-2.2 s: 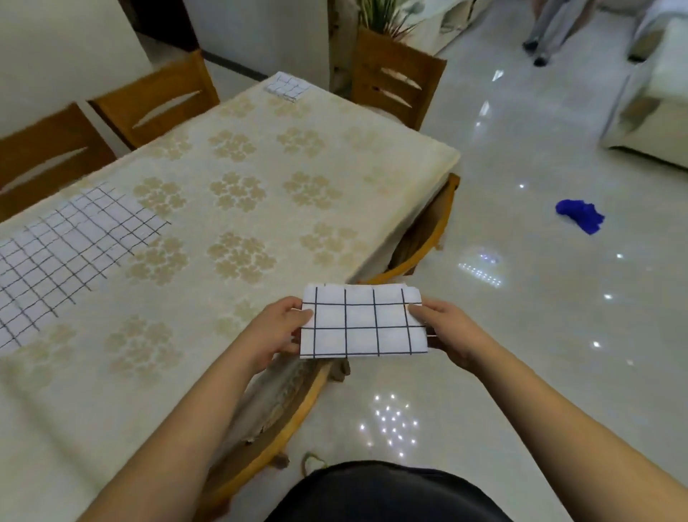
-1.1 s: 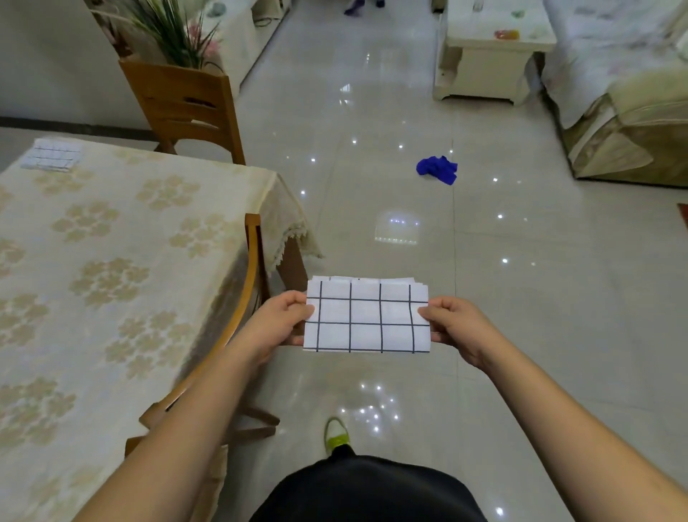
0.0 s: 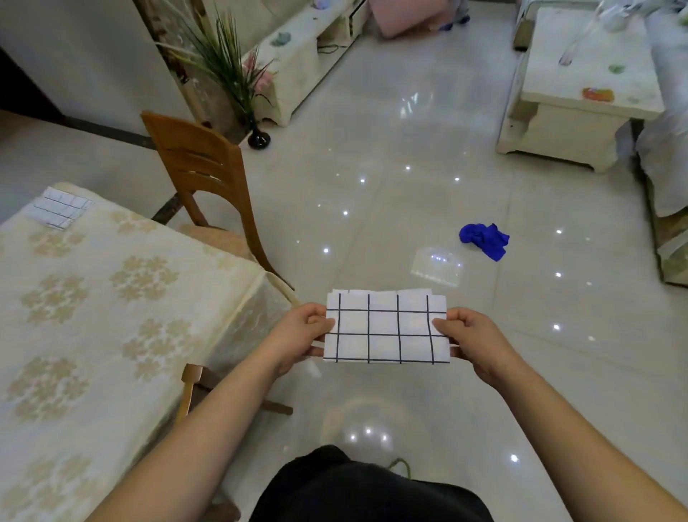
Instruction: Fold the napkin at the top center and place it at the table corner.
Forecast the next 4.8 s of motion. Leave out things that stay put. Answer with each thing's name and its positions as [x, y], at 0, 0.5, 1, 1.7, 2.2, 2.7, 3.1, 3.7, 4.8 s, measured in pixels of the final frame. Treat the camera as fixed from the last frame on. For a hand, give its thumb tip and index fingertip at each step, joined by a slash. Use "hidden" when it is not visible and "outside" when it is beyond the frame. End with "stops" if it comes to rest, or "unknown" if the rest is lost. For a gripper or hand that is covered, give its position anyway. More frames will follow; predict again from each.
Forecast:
white grid-pattern napkin: [386, 327] [347, 237] [320, 181] [299, 112] [256, 89] [217, 76] [191, 64] [129, 75] [55, 126]
left hand: [333, 321]/[335, 322] [307, 234]/[306, 236] [287, 181]/[287, 182] [267, 115]/[272, 116] [227, 94]/[231, 96] [192, 82]/[195, 86] [170, 72]/[172, 76] [112, 87]/[116, 91] [73, 141]/[69, 144]
right hand: [435, 322]/[437, 325] [385, 228]/[388, 229] [353, 173]/[358, 169] [322, 101]/[324, 102] [275, 74]/[276, 76] [234, 64]/[235, 66] [204, 56]/[204, 57] [138, 67]/[138, 67] [45, 131]/[45, 133]

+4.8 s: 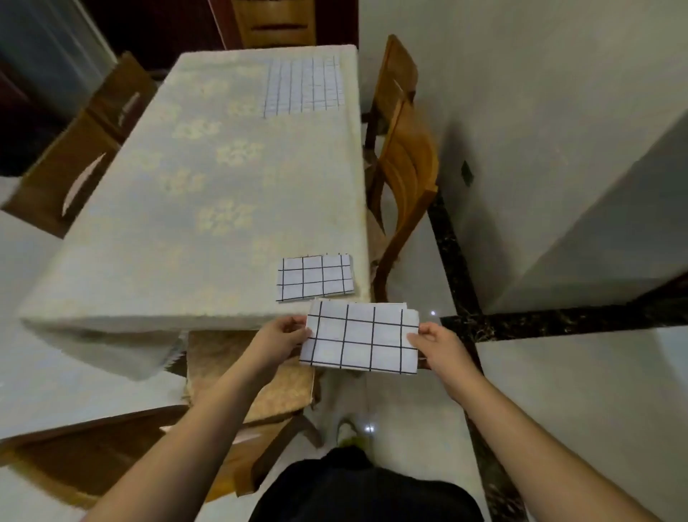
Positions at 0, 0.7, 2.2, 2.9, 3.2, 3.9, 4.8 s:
white grid-pattern napkin: [360, 337] [314, 277] stops
left hand: [309, 332]/[313, 325] [274, 278]/[271, 278] [300, 281]/[295, 264] [301, 278]/[292, 257] [299, 266]/[294, 248] [256, 327]/[245, 317] outside
right hand: [408, 336]/[406, 334] [349, 269]/[351, 271] [312, 277]/[317, 264] [318, 277]/[334, 252] [324, 265]/[333, 250] [287, 322]/[287, 300] outside

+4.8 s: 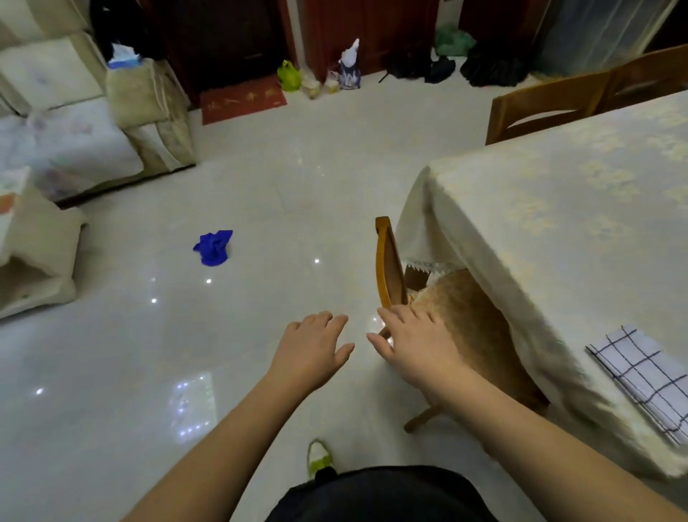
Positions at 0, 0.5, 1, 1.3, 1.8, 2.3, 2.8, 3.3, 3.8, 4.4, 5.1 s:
left hand: [353, 338]/[346, 309] [269, 281]/[265, 263] [272, 201]/[267, 192] [291, 166]/[288, 162] [312, 95]/[313, 93] [368, 71]/[371, 73] [425, 41]/[430, 42] outside/[471, 10] [515, 4]/[525, 4] outside outside
right hand: [369, 329]/[378, 305] [277, 273]/[291, 254] [287, 195]/[298, 186] [301, 159]/[312, 149] [331, 105]/[345, 101] [380, 77]/[396, 76] [436, 40]/[449, 42] [474, 13]/[487, 15] [522, 7]/[534, 15] outside/[610, 3] outside

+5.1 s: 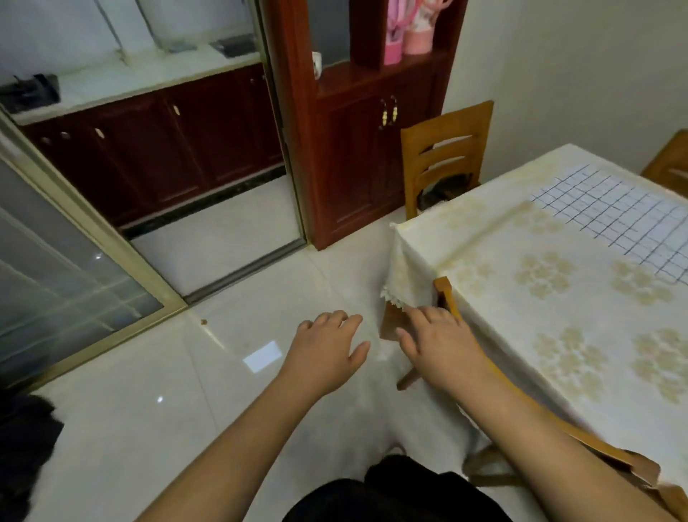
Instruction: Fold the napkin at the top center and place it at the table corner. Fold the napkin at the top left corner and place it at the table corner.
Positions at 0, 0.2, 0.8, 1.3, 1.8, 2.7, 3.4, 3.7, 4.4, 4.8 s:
white grid-pattern napkin: [621, 219] [621, 219] [621, 219] [621, 219] [621, 219] [621, 197] [594, 203] [568, 210] [507, 224] [512, 234]
left hand: [367, 337]/[360, 309] [379, 295]/[375, 276] [410, 213]/[412, 205] [426, 171]/[438, 166] [478, 178]/[492, 176] [527, 207]/[542, 205] [495, 220]/[512, 219] [473, 231]/[495, 228] [416, 231]/[421, 238] [459, 221]/[466, 224]
right hand: [398, 327]/[408, 313] [404, 286]/[413, 283] [427, 205]/[438, 207] [448, 179]/[465, 182] [492, 194]/[510, 198] [525, 205]/[533, 218] [521, 213]/[528, 225] [503, 228]/[514, 236] [473, 239]/[491, 240] [504, 250]/[515, 248]

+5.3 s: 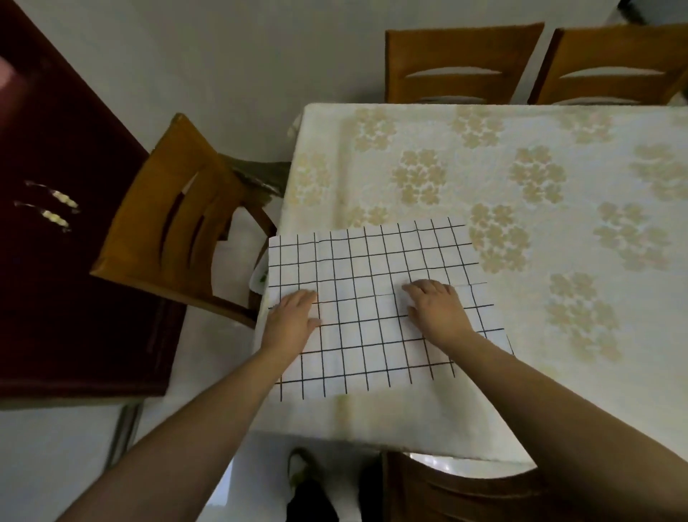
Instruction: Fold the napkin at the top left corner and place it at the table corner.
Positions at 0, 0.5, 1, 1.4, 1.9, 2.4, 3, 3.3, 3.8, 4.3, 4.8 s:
white grid-pattern napkin: [378, 306] [376, 304] [374, 302] [374, 302] [376, 303] [374, 312] [397, 291] [407, 290] [388, 348] stops
left hand: [318, 320]/[313, 291] [302, 316]/[306, 309] [302, 307]/[301, 307] [302, 305]/[301, 306] [302, 295]/[307, 280] [282, 305]/[289, 297] [272, 266]/[274, 254] [261, 257]/[267, 248] [264, 356]/[272, 355] [257, 349]/[266, 344] [280, 355]/[272, 349]
right hand: [413, 310]/[406, 287] [413, 297]/[408, 288] [411, 291]/[413, 288] [419, 292]/[417, 291] [441, 290]/[426, 278] [465, 305]/[465, 305] [553, 286]/[551, 285] [575, 310]/[577, 315] [524, 419]/[517, 406] [510, 399]/[513, 381] [493, 384]/[513, 387]

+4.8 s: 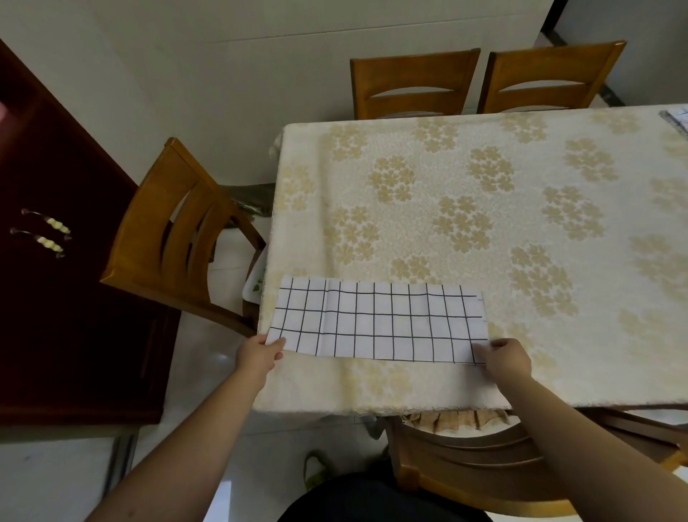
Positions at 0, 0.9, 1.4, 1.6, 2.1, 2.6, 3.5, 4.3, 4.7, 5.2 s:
white grid-pattern napkin: [378, 320] [403, 323] [414, 320] [419, 323] [420, 323] [423, 326] [424, 327] [416, 328] [415, 327] [423, 329]
left hand: [284, 340]/[276, 337] [347, 303]/[352, 298] [430, 312]/[432, 301] [455, 331]/[458, 319] [380, 319]/[362, 297] [397, 329]/[381, 303] [389, 324]/[375, 298] [400, 329]/[391, 302] [387, 326]/[379, 300] [378, 318]/[361, 323]
right hand: [474, 343]/[491, 345] [462, 343]/[461, 345] [473, 356]/[459, 349] [480, 339]/[465, 344] [486, 325]/[471, 335] [474, 329]/[473, 331] [489, 331]/[486, 335] [424, 330]/[436, 304] [448, 326]/[457, 304] [412, 363]/[418, 333]

